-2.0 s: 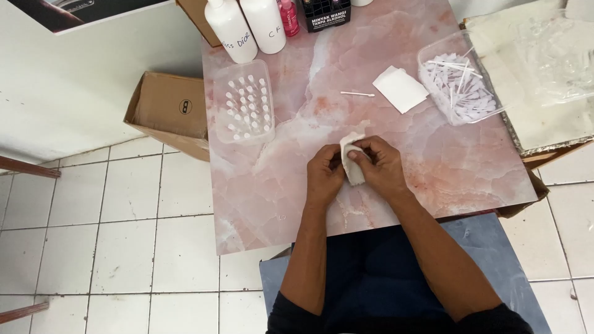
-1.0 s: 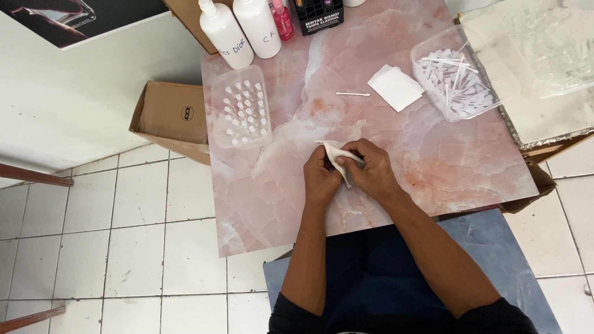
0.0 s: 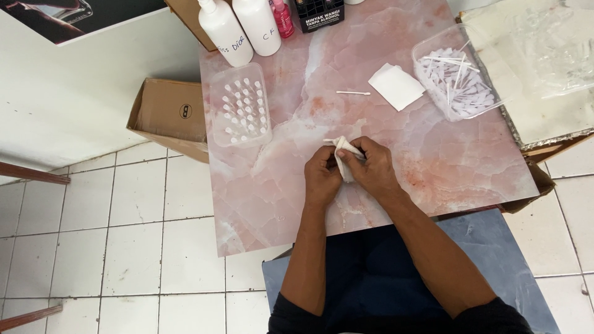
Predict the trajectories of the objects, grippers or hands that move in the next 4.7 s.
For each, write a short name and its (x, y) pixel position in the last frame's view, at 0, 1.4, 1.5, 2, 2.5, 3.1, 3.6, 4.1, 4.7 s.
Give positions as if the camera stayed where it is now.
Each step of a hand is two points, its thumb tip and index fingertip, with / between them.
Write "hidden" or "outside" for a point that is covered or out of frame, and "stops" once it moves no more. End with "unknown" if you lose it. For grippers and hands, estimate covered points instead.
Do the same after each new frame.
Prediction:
white wiping cloth: (344, 158) (347, 152) (346, 155) (345, 154) (345, 154) (347, 156) (341, 150) (344, 154) (348, 171)
left hand: (348, 156)/(345, 152) (344, 156)/(340, 144) (346, 156)/(342, 145) (348, 156)/(343, 147) (350, 158)/(345, 148) (348, 157)/(345, 149) (333, 152)/(329, 139) (334, 150)/(337, 147) (327, 147)/(335, 153)
right hand: (340, 150)/(347, 152) (351, 146)/(350, 151) (342, 152)/(345, 149) (343, 152)/(347, 151) (346, 149)/(348, 151) (346, 150)/(347, 154) (339, 155)/(337, 151) (344, 153)/(337, 145) (345, 162)/(341, 158)

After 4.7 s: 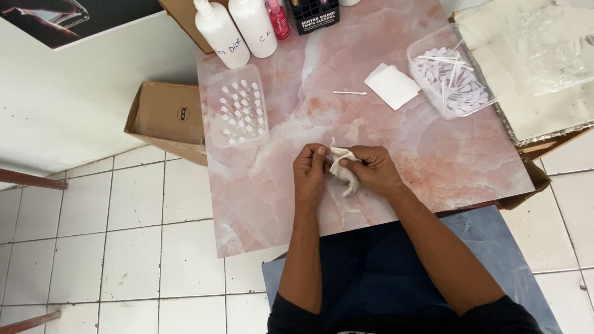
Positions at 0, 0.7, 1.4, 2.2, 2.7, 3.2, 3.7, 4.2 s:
white wiping cloth: (343, 170) (349, 166) (348, 178) (348, 176) (346, 172) (350, 178) (351, 177) (357, 135)
left hand: (322, 146)/(330, 152) (335, 154)/(337, 151) (329, 148)/(341, 163) (333, 155)/(335, 151) (328, 150)/(337, 162) (334, 152)/(337, 156) (330, 150)/(337, 156) (313, 150)/(322, 151)
right hand: (340, 161)/(336, 158) (348, 145)/(343, 155) (332, 165)/(333, 150) (343, 148)/(333, 150) (339, 159)/(340, 142) (344, 156)/(339, 148) (352, 145)/(340, 148) (361, 136)/(370, 114)

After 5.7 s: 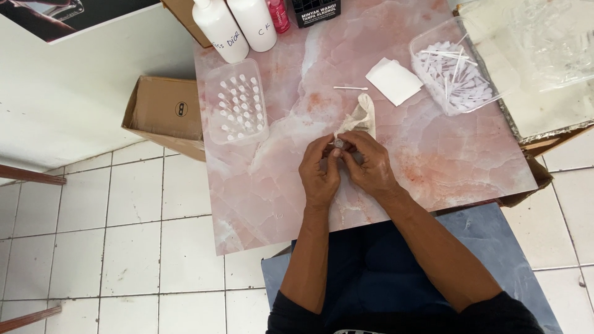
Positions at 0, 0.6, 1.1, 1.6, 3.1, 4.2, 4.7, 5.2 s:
small clear vial: (339, 144) (347, 139) (348, 139) (349, 138) (360, 126) hidden hidden hidden
left hand: (335, 147)/(332, 133) (338, 150)/(339, 136) (338, 151)/(344, 145) (345, 165)/(350, 168) (346, 153)/(351, 151) (423, 72)/(430, 54) (422, 70)/(432, 69) (425, 63)/(424, 50)
right hand: (340, 148)/(339, 134) (344, 143)/(348, 128) (343, 142)/(344, 130) (341, 142)/(344, 129) (343, 130)/(347, 111) (440, 75)/(452, 78) (446, 71)/(429, 69) (436, 43)/(429, 34)

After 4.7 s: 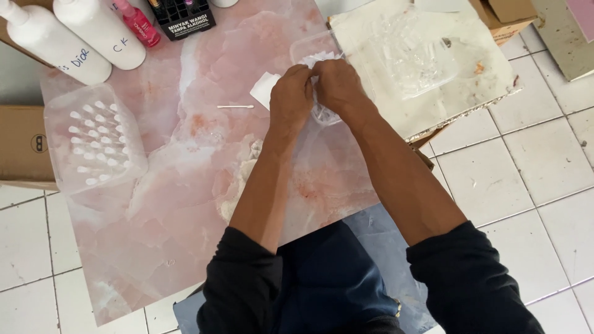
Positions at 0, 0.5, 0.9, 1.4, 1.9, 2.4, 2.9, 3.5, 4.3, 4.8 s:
small white vial cap: hidden (295, 61) (229, 90) (193, 116) (202, 123) hidden hidden (204, 133) (204, 137) (206, 138)
left hand: (303, 85)/(313, 83) (296, 82)/(292, 69) (230, 96)/(227, 94) (200, 120)/(193, 118) (209, 127)/(203, 120) (201, 135)/(194, 124) (222, 142)/(209, 128) stops
right hand: (327, 83)/(313, 81) (300, 62)/(293, 53) (223, 98)/(220, 85) (190, 117)/(190, 114) (201, 121)/(195, 120) (208, 118)/(208, 118) (209, 121)/(205, 121) (206, 128)/(202, 131) (206, 133)/(201, 137) (214, 131)/(203, 134)

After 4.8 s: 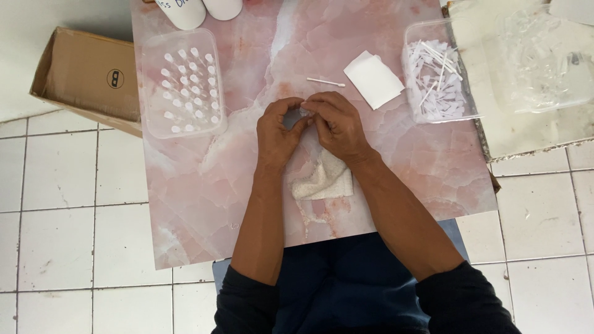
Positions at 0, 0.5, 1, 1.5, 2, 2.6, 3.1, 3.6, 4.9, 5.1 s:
right hand: (314, 105)/(303, 106) (315, 105)/(303, 105) (315, 105)/(304, 106) (315, 104)/(304, 103) (306, 109)/(302, 107) (306, 109)/(302, 110) (315, 105)/(313, 96) (320, 101)/(317, 98) (315, 101)/(311, 101) (315, 101)/(311, 101)

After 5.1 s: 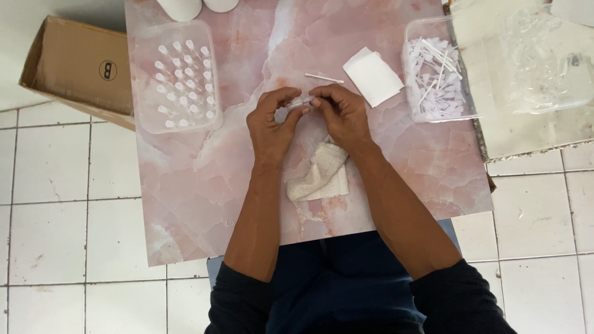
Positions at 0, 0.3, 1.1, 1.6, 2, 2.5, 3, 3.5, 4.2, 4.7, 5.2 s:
small clear vial: (295, 103) (300, 105) (299, 98) (304, 100) (302, 102) (301, 103) (300, 103) (263, 99) (189, 93) (154, 99) (172, 94)
small white vial cap: (308, 98) (307, 101) (298, 90) (304, 94) (301, 98) hidden hidden hidden hidden hidden (168, 88)
left hand: (308, 105)/(298, 91) (308, 108)/(300, 95) (306, 105)/(293, 85) (305, 107)/(293, 83) (305, 107)/(295, 84) (306, 109)/(297, 86) (307, 108)/(300, 86) (302, 110)/(291, 90) (213, 99)/(185, 76) (166, 105)/(147, 88) (149, 108)/(142, 105)
right hand: (313, 96)/(308, 95) (314, 93)/(309, 96) (317, 91)/(312, 87) (312, 99)/(304, 87) (309, 102)/(299, 92) (311, 101)/(298, 94) (311, 98)/(296, 97) (296, 102)/(293, 97) (188, 80)/(179, 83) (155, 91)/(144, 92) (179, 89)/(168, 90)

